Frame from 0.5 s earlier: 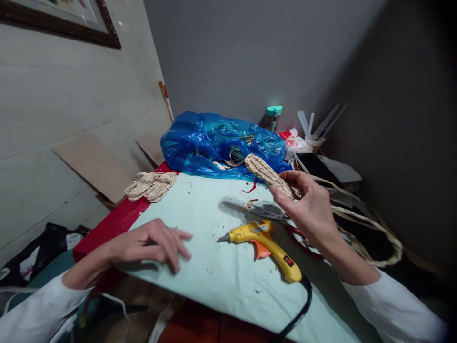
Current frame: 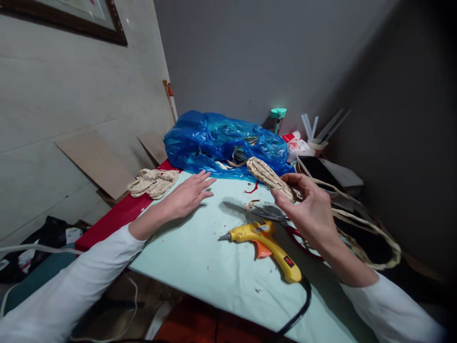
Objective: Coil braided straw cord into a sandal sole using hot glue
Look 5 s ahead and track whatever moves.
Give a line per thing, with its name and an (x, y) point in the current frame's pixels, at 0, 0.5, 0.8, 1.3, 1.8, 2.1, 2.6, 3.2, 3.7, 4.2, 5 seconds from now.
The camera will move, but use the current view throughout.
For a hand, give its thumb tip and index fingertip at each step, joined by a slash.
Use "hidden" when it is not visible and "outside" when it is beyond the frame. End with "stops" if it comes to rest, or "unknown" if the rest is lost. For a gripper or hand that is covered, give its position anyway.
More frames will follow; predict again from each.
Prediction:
coiled straw sole with trailing braided cord: (271, 180) (267, 185) (262, 190) (250, 199) (255, 205) (248, 207) (244, 208) (245, 208) (243, 211) (247, 203) (242, 197)
left hand: (212, 193)/(215, 181) (220, 215)/(235, 208) (205, 230)/(226, 230) (205, 186)/(211, 174) (250, 208)/(257, 200) (239, 211)/(249, 200) (236, 211)/(245, 202) (238, 212)/(246, 202) (240, 214)/(248, 203) (244, 219)/(254, 195) (221, 171)/(216, 173)
right hand: (273, 191)/(279, 183) (269, 194)/(275, 186) (265, 198)/(271, 189) (259, 208)/(263, 197) (254, 211)/(257, 200) (248, 214)/(255, 200) (250, 216)/(254, 206) (252, 215)/(255, 204) (249, 216)/(252, 208) (253, 211)/(258, 205) (256, 208)/(261, 197)

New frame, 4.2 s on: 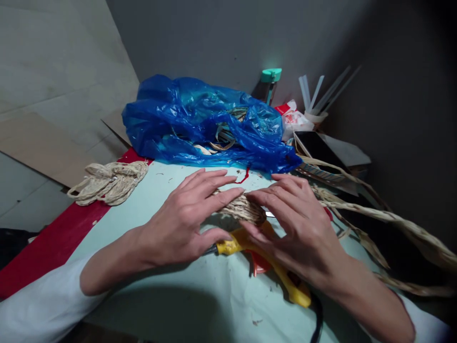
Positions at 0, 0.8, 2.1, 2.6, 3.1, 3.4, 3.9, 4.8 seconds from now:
coiled straw sole with trailing braided cord: (236, 206) (227, 201) (231, 197) (230, 202) (238, 188) (245, 179) (232, 194) (225, 217)
left hand: (232, 229)/(244, 195) (195, 162)/(188, 165) (211, 199)/(198, 218) (220, 195)/(220, 194) (219, 188)/(224, 184) (169, 251)/(180, 234) (216, 212)/(212, 165) (223, 224)/(228, 211)
right hand: (244, 218)/(251, 209) (249, 216)/(256, 202) (253, 212)/(265, 194) (251, 216)/(264, 198) (257, 206)/(272, 189) (263, 200)/(279, 184) (252, 208)/(263, 195) (241, 229)/(249, 215)

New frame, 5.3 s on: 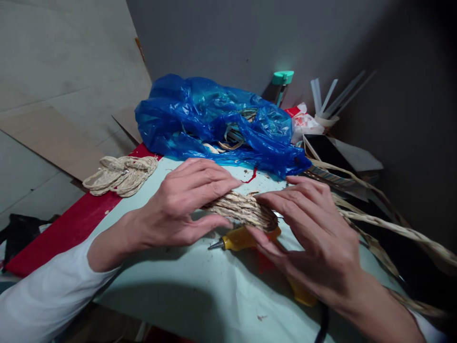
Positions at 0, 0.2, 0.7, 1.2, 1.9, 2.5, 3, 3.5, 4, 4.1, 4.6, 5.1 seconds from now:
coiled straw sole with trailing braided cord: (238, 208) (239, 211) (237, 217) (237, 217) (231, 215) (235, 219) (237, 215) (232, 193) (245, 206) (247, 207) (251, 211) (258, 202)
left hand: (236, 226)/(246, 190) (238, 226)/(249, 198) (235, 223)/(242, 213) (239, 226)/(242, 216) (230, 217)/(233, 223) (232, 222)/(235, 228) (239, 224)/(240, 212) (238, 204)/(236, 174) (251, 219)/(241, 203) (253, 226)/(240, 206) (248, 202)/(254, 213) (253, 210)/(261, 219)
right hand: (252, 223)/(260, 207) (250, 224)/(259, 207) (246, 228)/(254, 210) (248, 230)/(255, 211) (246, 224)/(244, 204) (250, 235)/(246, 231) (282, 219)/(288, 248) (257, 252)/(252, 264) (259, 220)/(252, 207) (262, 218)/(252, 206) (277, 197)/(268, 208) (252, 212)/(256, 221)

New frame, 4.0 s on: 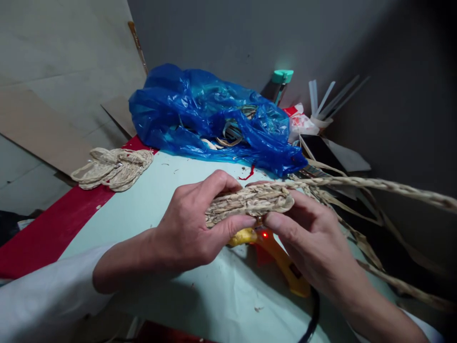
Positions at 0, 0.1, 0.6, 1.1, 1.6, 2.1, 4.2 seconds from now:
coiled straw sole with trailing braided cord: (248, 203) (249, 204) (253, 208) (259, 199) (259, 199) (254, 202) (221, 206)
left hand: (253, 216)/(243, 200) (254, 223)/(242, 203) (251, 199)/(255, 210) (254, 207)/(262, 216) (251, 209)/(254, 217) (245, 204)/(250, 207) (236, 189)/(236, 179)
right hand: (262, 217)/(254, 204) (264, 215)/(254, 203) (280, 195)/(270, 205) (254, 209)/(256, 218) (267, 202)/(277, 229) (290, 196)/(280, 189) (237, 113)/(249, 143)

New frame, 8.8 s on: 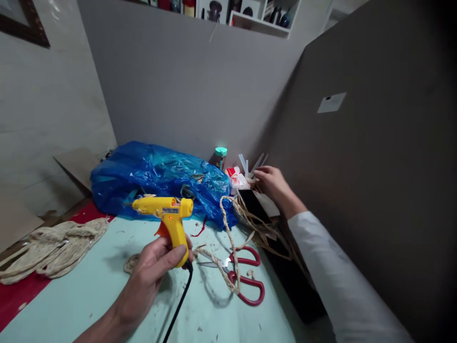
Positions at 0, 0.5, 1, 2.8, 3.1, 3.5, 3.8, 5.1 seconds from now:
yellow hot glue gun: (169, 211) (173, 212) (169, 213) (167, 218) (173, 234) (181, 234) (187, 238) (196, 263)
long translucent glue stick: hidden hidden hidden hidden (264, 268) (277, 267) (276, 257) (264, 258)
left hand: (187, 242)/(190, 248) (187, 239)/(188, 246) (186, 243)/(183, 247) (177, 261)/(189, 260) (185, 293)/(196, 287) (190, 290)/(203, 285) (198, 291)/(204, 291) (208, 303)/(213, 291)

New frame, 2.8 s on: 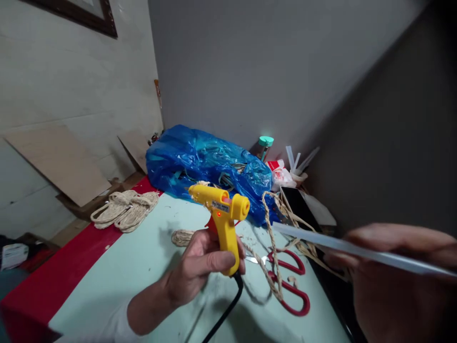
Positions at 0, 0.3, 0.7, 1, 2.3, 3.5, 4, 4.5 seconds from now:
yellow hot glue gun: (221, 207) (231, 226) (236, 227) (240, 231) (244, 257) (252, 264) (270, 247) (261, 272)
long translucent glue stick: hidden (409, 325) (405, 319) (389, 298) (361, 291) (354, 303) (368, 317) outside
left hand: (236, 255)/(243, 256) (250, 295)/(255, 289) (252, 292)/(258, 286) (256, 293)/(256, 291) (261, 305)/(262, 292) (260, 302)/(265, 283) (241, 250)/(245, 242) (236, 245)/(234, 236)

